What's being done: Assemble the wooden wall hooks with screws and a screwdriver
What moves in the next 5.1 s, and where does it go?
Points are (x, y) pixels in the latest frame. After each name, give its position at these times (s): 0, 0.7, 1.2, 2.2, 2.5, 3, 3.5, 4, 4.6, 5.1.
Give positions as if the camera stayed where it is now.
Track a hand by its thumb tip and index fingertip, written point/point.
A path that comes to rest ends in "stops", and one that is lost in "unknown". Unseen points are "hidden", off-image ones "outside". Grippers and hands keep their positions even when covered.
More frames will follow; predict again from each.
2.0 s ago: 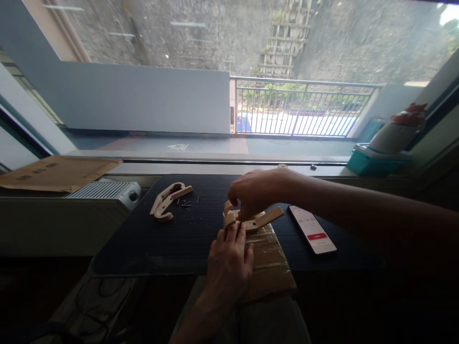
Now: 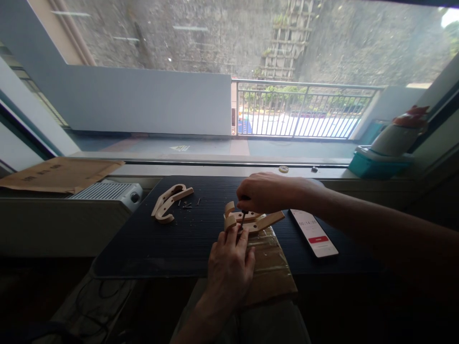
right hand: (241, 207)/(249, 209) (237, 209)/(245, 205) (242, 211)/(246, 211) (251, 206)/(244, 213) (236, 208)/(247, 209) (244, 206)/(245, 212) (252, 209)/(250, 216) (250, 214)/(241, 210) (236, 214)/(243, 208) (239, 208)/(245, 212)

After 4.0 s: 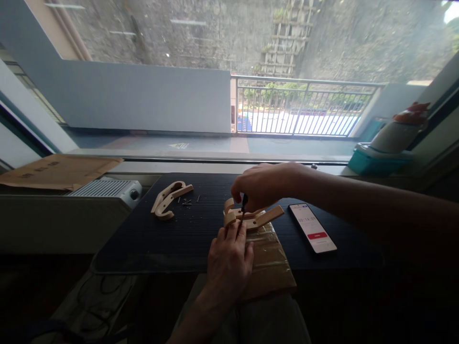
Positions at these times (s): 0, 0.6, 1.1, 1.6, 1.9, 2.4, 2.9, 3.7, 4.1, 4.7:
right hand: (249, 210)/(240, 207) (235, 210)/(242, 205) (238, 205)/(244, 208) (253, 199)/(255, 206) (242, 203)/(250, 205) (242, 199)/(248, 209) (250, 205)/(245, 208) (252, 204)/(250, 210) (247, 205)/(250, 209) (251, 206)/(252, 210)

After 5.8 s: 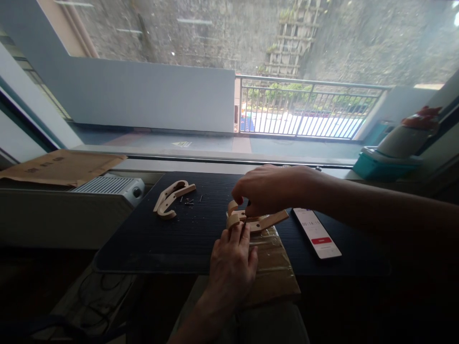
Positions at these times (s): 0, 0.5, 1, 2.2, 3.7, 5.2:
right hand: (250, 214)/(247, 210) (242, 207)/(251, 211) (251, 213)/(254, 219) unknown

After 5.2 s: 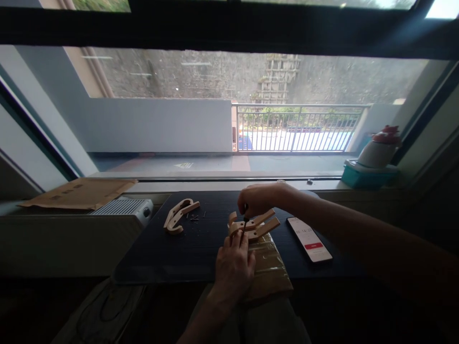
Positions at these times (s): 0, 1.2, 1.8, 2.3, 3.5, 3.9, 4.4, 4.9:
right hand: (249, 220)/(243, 218) (239, 219)/(247, 218) (244, 222)/(248, 222) (248, 221)/(248, 226) (245, 223)/(250, 222) (246, 225)/(247, 224) (246, 226)/(244, 221) (240, 219)/(248, 217)

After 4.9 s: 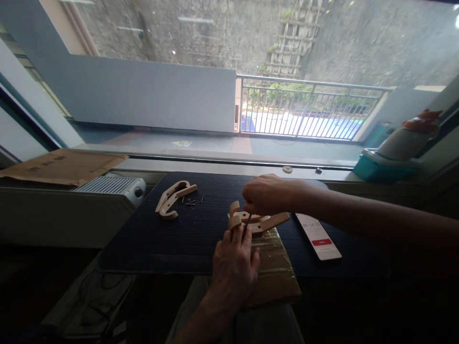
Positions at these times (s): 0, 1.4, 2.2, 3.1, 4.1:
left hand: (254, 247)/(252, 226) (254, 247)/(252, 226) (248, 231)/(243, 218) (247, 228)/(245, 221) (246, 227)/(243, 221)
right hand: (245, 212)/(254, 209) (252, 209)/(256, 211) (256, 217)/(257, 218) (264, 214)/(258, 215) (247, 210)/(256, 210)

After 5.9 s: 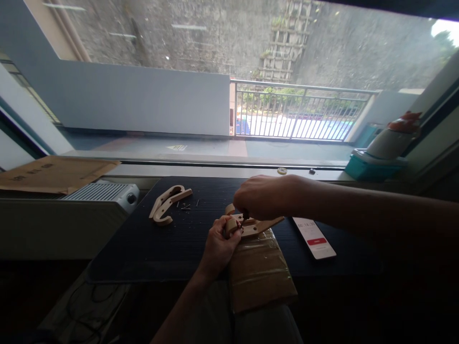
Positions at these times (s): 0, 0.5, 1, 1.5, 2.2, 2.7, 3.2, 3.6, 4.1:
right hand: (256, 214)/(256, 218) (250, 217)/(254, 219) (248, 210)/(254, 212) (249, 217)/(256, 218) (256, 216)/(254, 216) (253, 218)/(252, 220) (248, 220)/(250, 220) (252, 214)/(243, 215) (246, 214)/(247, 212)

